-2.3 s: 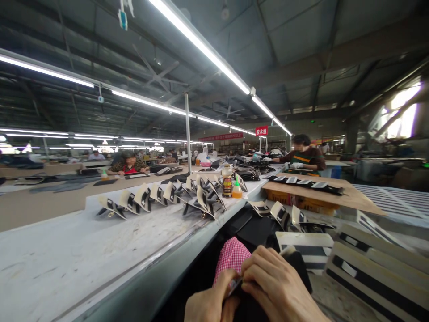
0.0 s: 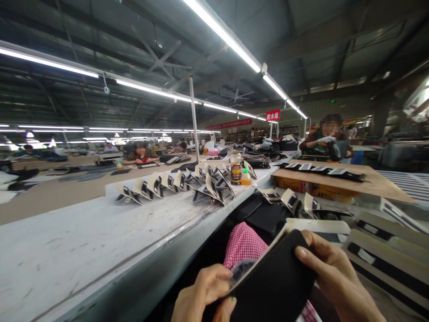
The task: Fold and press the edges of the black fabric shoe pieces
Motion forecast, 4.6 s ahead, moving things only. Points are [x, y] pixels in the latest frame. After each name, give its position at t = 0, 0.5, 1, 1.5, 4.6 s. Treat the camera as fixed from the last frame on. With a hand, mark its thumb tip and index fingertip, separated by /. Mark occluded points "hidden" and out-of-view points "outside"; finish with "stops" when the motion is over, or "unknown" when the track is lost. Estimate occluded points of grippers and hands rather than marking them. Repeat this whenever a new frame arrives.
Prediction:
black fabric piece with beige backing: [271, 284] [276, 284] [277, 281] [284, 285] [269, 293]
right hand: [295, 246]/[306, 263] [291, 241]/[303, 257] [292, 243]/[305, 259] [294, 248]/[308, 268] [265, 270]/[263, 276]

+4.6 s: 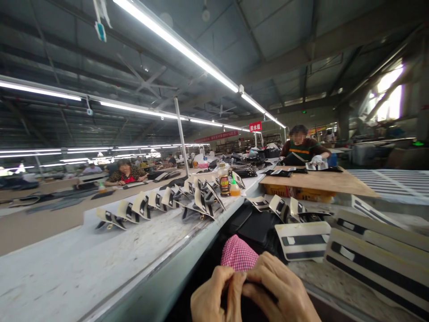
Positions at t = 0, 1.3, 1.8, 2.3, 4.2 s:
black fabric piece with beige backing: [249, 306] [265, 303] outside hidden hidden
black fabric piece: [255, 227] [255, 227] [255, 227] [252, 229] [220, 257]
right hand: [244, 282]/[245, 289] [257, 307]/[275, 318] [386, 206]/[378, 201] [249, 235]/[252, 233] [236, 254]/[238, 254]

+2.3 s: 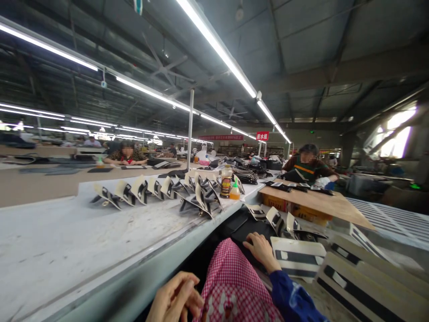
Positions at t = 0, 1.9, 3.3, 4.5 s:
black fabric piece: [249, 236] [214, 257] [220, 263] [219, 253]
beige panel with black strap: [105, 196] [108, 196] [64, 221] [64, 221]
beige panel with black strap: [125, 192] [125, 192] [111, 224] [104, 218]
beige panel with black strap: [139, 190] [139, 190] [139, 190] [150, 185]
left hand: [195, 274]/[200, 284] [134, 209]/[130, 202] [142, 202]/[138, 201] [162, 199]/[158, 195]
right hand: [244, 241]/[247, 240] [230, 257]/[231, 258] [231, 260]/[232, 259] [229, 255]/[231, 265]

